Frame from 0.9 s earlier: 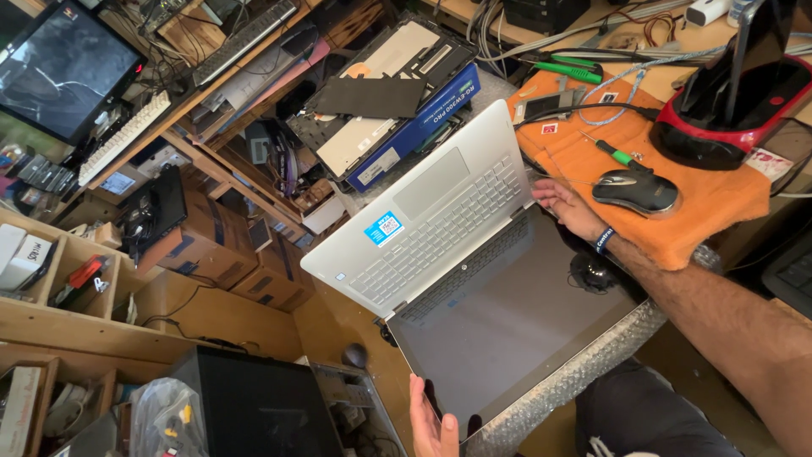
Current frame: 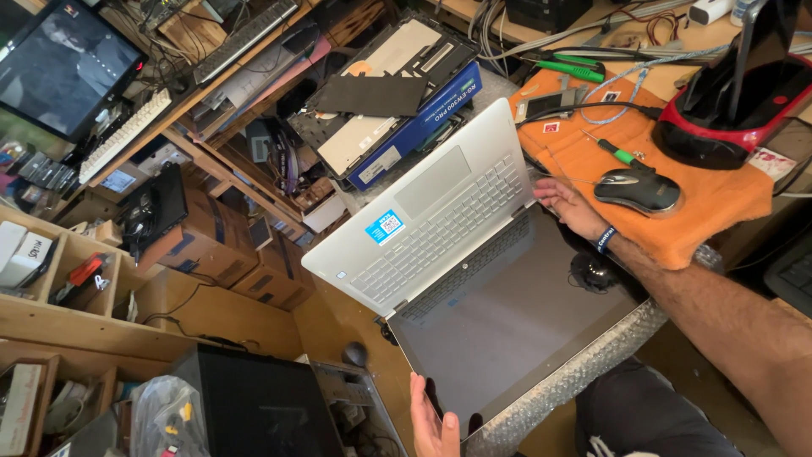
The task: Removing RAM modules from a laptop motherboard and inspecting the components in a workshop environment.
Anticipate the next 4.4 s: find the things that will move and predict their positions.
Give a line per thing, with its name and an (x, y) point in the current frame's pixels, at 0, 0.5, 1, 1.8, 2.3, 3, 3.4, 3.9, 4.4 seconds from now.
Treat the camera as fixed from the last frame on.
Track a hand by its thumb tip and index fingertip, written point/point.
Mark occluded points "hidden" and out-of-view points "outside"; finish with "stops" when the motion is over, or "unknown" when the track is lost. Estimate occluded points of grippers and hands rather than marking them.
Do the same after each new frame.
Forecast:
left hand: (450, 415)/(419, 381) (449, 414)/(419, 380) (443, 411)/(414, 380) (340, 295)/(295, 274) (347, 280)/(299, 264) (346, 281)/(300, 265) stops

